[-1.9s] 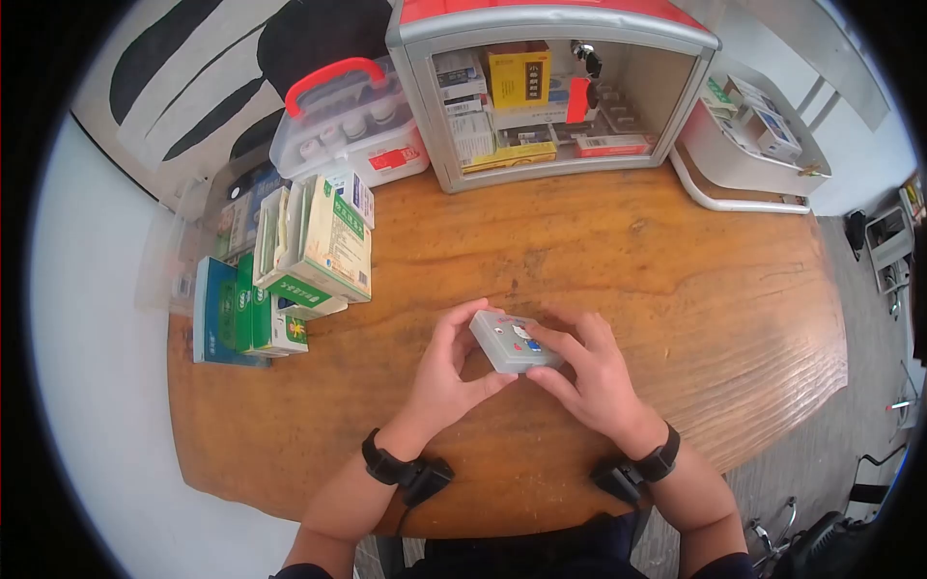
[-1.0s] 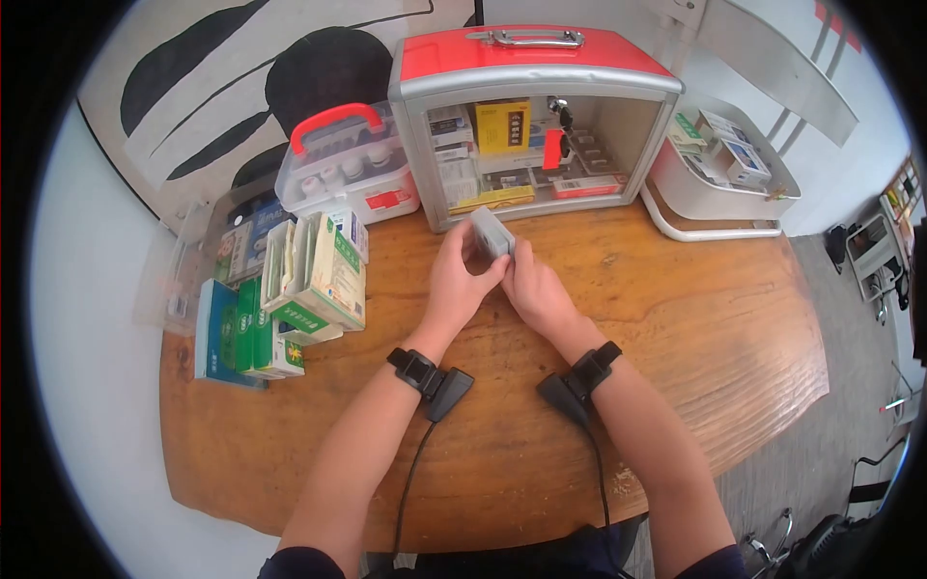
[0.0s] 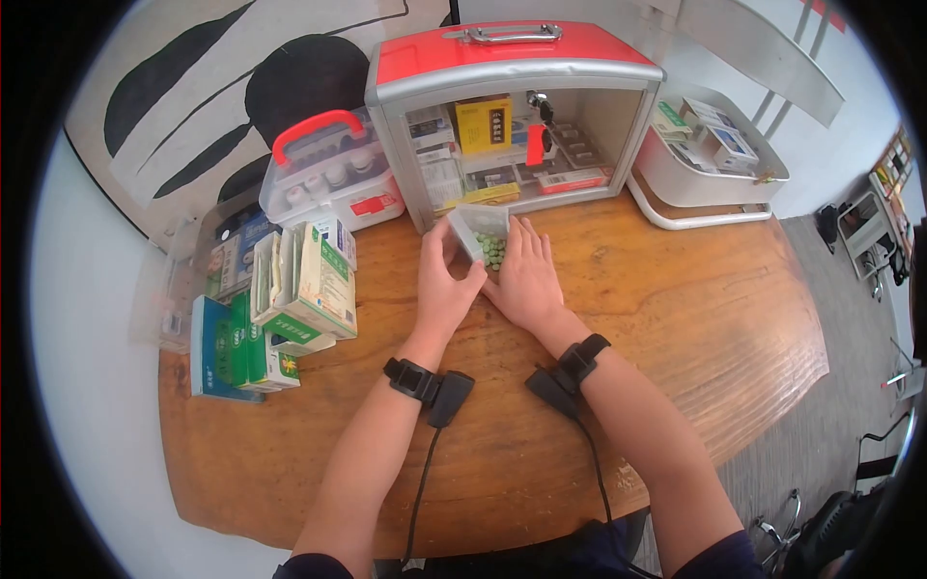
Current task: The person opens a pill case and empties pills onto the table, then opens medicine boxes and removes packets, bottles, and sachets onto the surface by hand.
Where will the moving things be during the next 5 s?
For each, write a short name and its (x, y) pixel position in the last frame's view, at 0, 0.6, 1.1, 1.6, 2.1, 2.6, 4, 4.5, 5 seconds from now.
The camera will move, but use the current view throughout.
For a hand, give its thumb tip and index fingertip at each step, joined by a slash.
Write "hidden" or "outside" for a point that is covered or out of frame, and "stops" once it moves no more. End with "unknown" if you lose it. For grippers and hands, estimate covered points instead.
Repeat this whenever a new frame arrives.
clear plastic pill case: (478, 232) (479, 232) (485, 243) (476, 238) (478, 238) (479, 240) (603, 216) (610, 211) (610, 211)
left hand: (478, 262)/(451, 218) (498, 264)/(452, 219) (461, 267)/(456, 215) (469, 257)/(447, 207) (481, 268)/(448, 203) (469, 274)/(466, 205) (484, 264)/(473, 237) (403, 337)/(393, 312) (311, 301)/(294, 279)

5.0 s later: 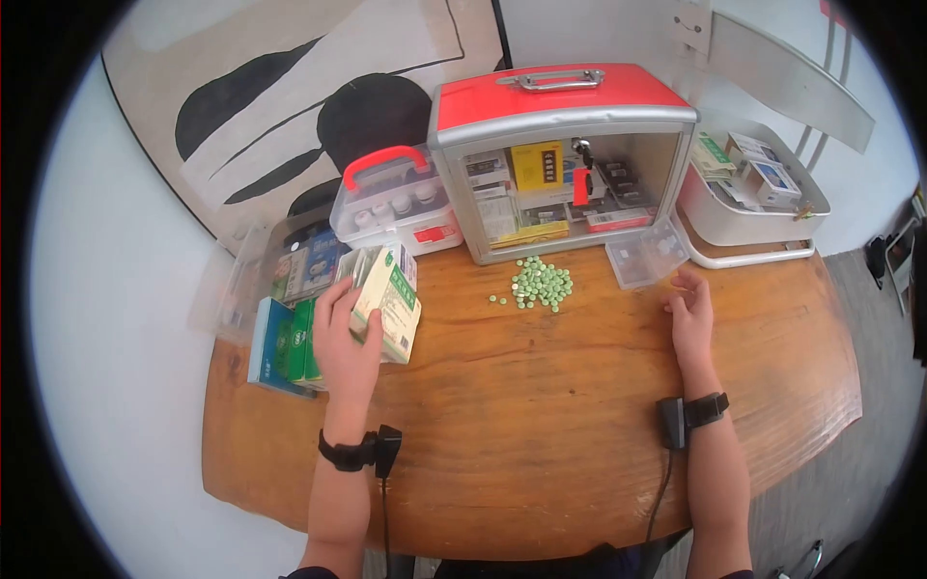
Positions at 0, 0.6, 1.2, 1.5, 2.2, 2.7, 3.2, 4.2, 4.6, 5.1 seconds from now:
pair of cream and green medicine boxes: (381, 301) (530, 331) (577, 310) (600, 306) (613, 315) (593, 329) (599, 327) (601, 333) (604, 329) (575, 304)
bunch of green and white sachets: (359, 268) (487, 276) hidden hidden (536, 360) (530, 373) (528, 376) (526, 370) (525, 365) (521, 357)
left hand: (372, 313)/(359, 293) (486, 361)/(463, 328) (519, 345)/(510, 323) (518, 342)/(502, 309) (518, 346)/(512, 314) (527, 356)/(512, 314) (524, 348)/(502, 308) (519, 349)/(512, 325) (515, 342)/(502, 319) (509, 341)/(495, 313)
right hand: (675, 294)/(679, 271) (610, 353)/(578, 328) (619, 333)/(636, 278) (653, 325)/(656, 276) (676, 315)/(660, 278) (657, 316)/(641, 285) (667, 321)/(654, 282) (670, 316)/(644, 286) (667, 316)/(646, 286) (626, 283)/(627, 236)

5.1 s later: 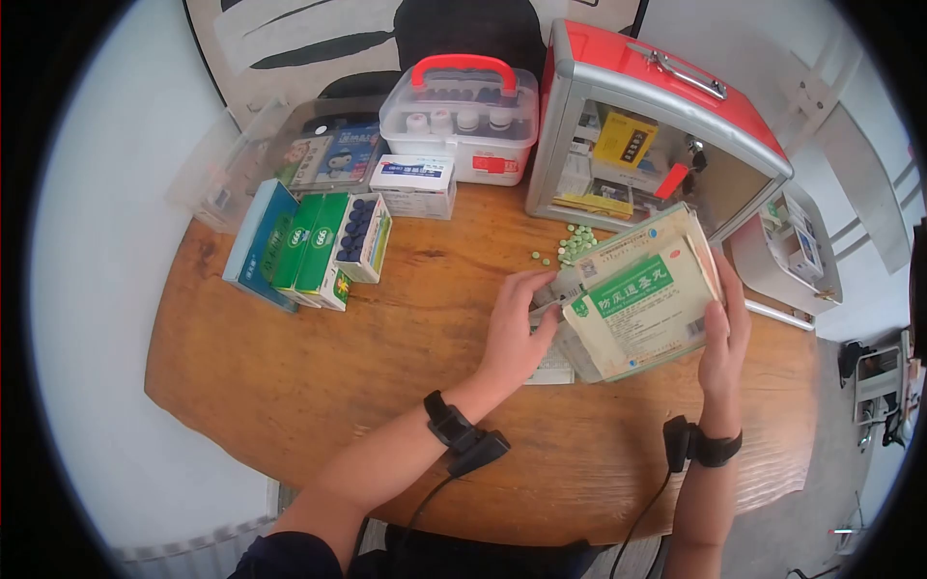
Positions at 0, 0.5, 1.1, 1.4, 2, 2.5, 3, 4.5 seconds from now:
pair of cream and green medicine boxes: (642, 297) (687, 278) (751, 326) (734, 343) (728, 310) (742, 340) (746, 363) (753, 356)
bunch of green and white sachets: (559, 330) (587, 338) (597, 341) (600, 339) (594, 340) (598, 332) (598, 334) (594, 311)
left hand: (555, 310)/(552, 276) (571, 324)/(560, 286) (579, 339)/(569, 305) (578, 336)/(569, 309) (577, 336)/(566, 313) (578, 337)/(561, 309) (573, 325)/(558, 303) (433, 312)/(431, 289)
right hand: (717, 299)/(717, 253) (759, 281)/(759, 243) (801, 346)/(782, 319) (772, 363)/(751, 335) (800, 374)/(796, 307) (752, 353)/(739, 325) (794, 369)/(778, 343) (629, 381)/(621, 370)

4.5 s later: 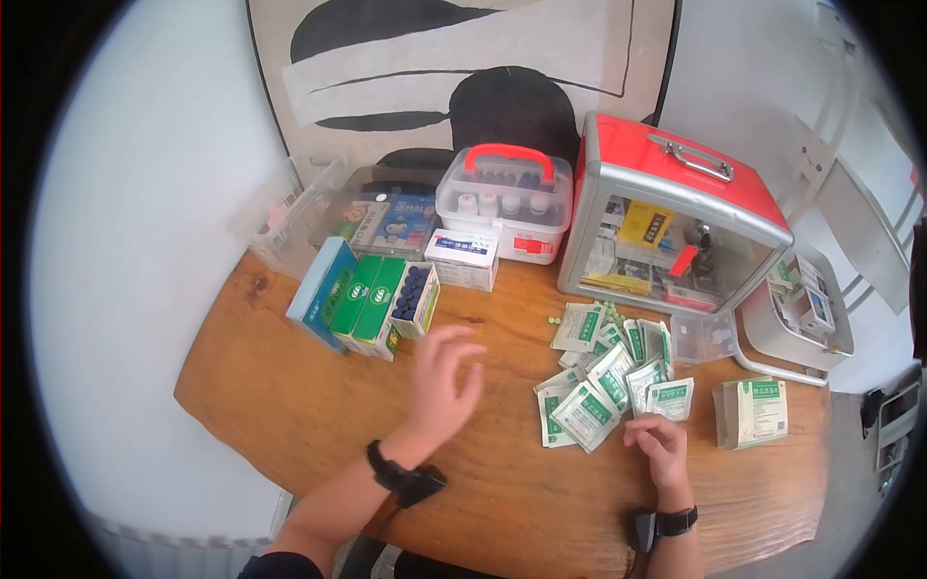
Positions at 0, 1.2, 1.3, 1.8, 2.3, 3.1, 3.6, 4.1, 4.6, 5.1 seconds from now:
green 999 medicine box: (355, 297) (349, 313) (352, 314) (358, 350) (441, 388) (496, 339) (496, 339) (496, 339) (511, 336) (526, 264)
green 999 medicine box: (380, 307) (378, 332) (378, 333) (388, 371) (455, 425) (497, 375) (497, 375) (497, 375) (510, 368) (521, 294)
white and blue medicine box: (462, 259) (462, 259) (462, 259) (462, 259) (462, 259) (465, 256) (474, 280) (425, 313) (382, 290) (382, 290)
open box of blue-capped vials: (416, 298) (416, 298) (416, 298) (416, 298) (416, 298) (416, 298) (416, 298) (392, 330) (390, 309) (390, 309)
left hand: (475, 368)/(476, 349) (378, 372)/(368, 330) (379, 372)/(368, 332) (379, 408)/(369, 366) (432, 452)/(438, 404) (472, 296)/(485, 259) (457, 280)/(481, 257) (406, 307)/(445, 303) (477, 389)/(509, 337) (490, 307)/(522, 261)

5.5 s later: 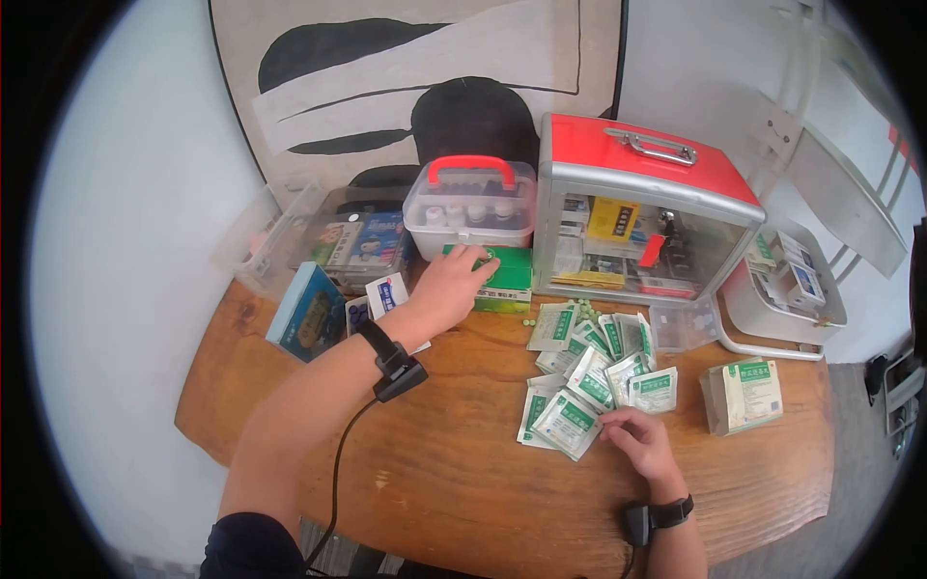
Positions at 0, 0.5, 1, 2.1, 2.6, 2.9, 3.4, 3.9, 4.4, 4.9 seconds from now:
green 999 medicine box: (497, 288) (460, 301) (449, 293) (451, 300) (448, 288) (444, 289) (425, 289) (422, 289) (414, 284) (413, 285)
left hand: (466, 288)/(492, 263) (420, 305)/(448, 280) (410, 295)/(438, 273) (414, 295)/(433, 278) (439, 308)/(439, 273) (461, 321)/(447, 280) (411, 322)/(424, 288) (405, 324)/(415, 287) (403, 329)/(417, 288) (405, 332)/(418, 280)

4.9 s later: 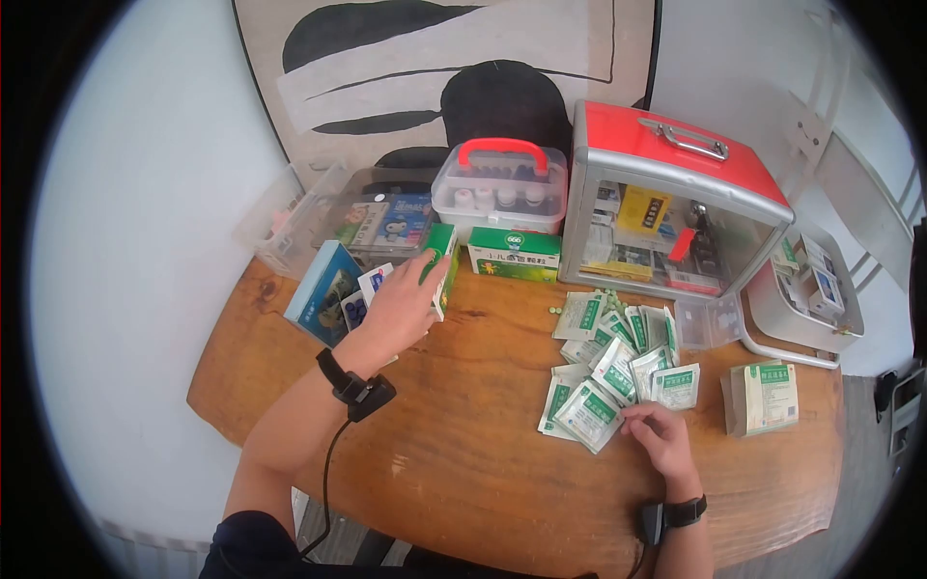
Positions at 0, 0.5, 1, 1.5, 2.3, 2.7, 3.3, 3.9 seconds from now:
white and blue medicine box: (380, 288) (387, 309) (434, 382) (504, 440) (583, 475) (611, 433) (642, 323) (682, 335)
left hand: (430, 315)/(446, 262) (408, 341)/(402, 283) (452, 428)/(449, 369) (512, 490)/(520, 419) (546, 501)/(558, 443) (573, 436)/(565, 389) (622, 305)/(602, 249) (650, 351)/(667, 286)
right hand: (632, 423)/(624, 413) (632, 423)/(624, 414) (631, 424)/(624, 415) (630, 424)/(623, 416) (584, 515)/(584, 449) (638, 443)/(634, 403) (646, 410)/(643, 391) (629, 427)/(628, 396)

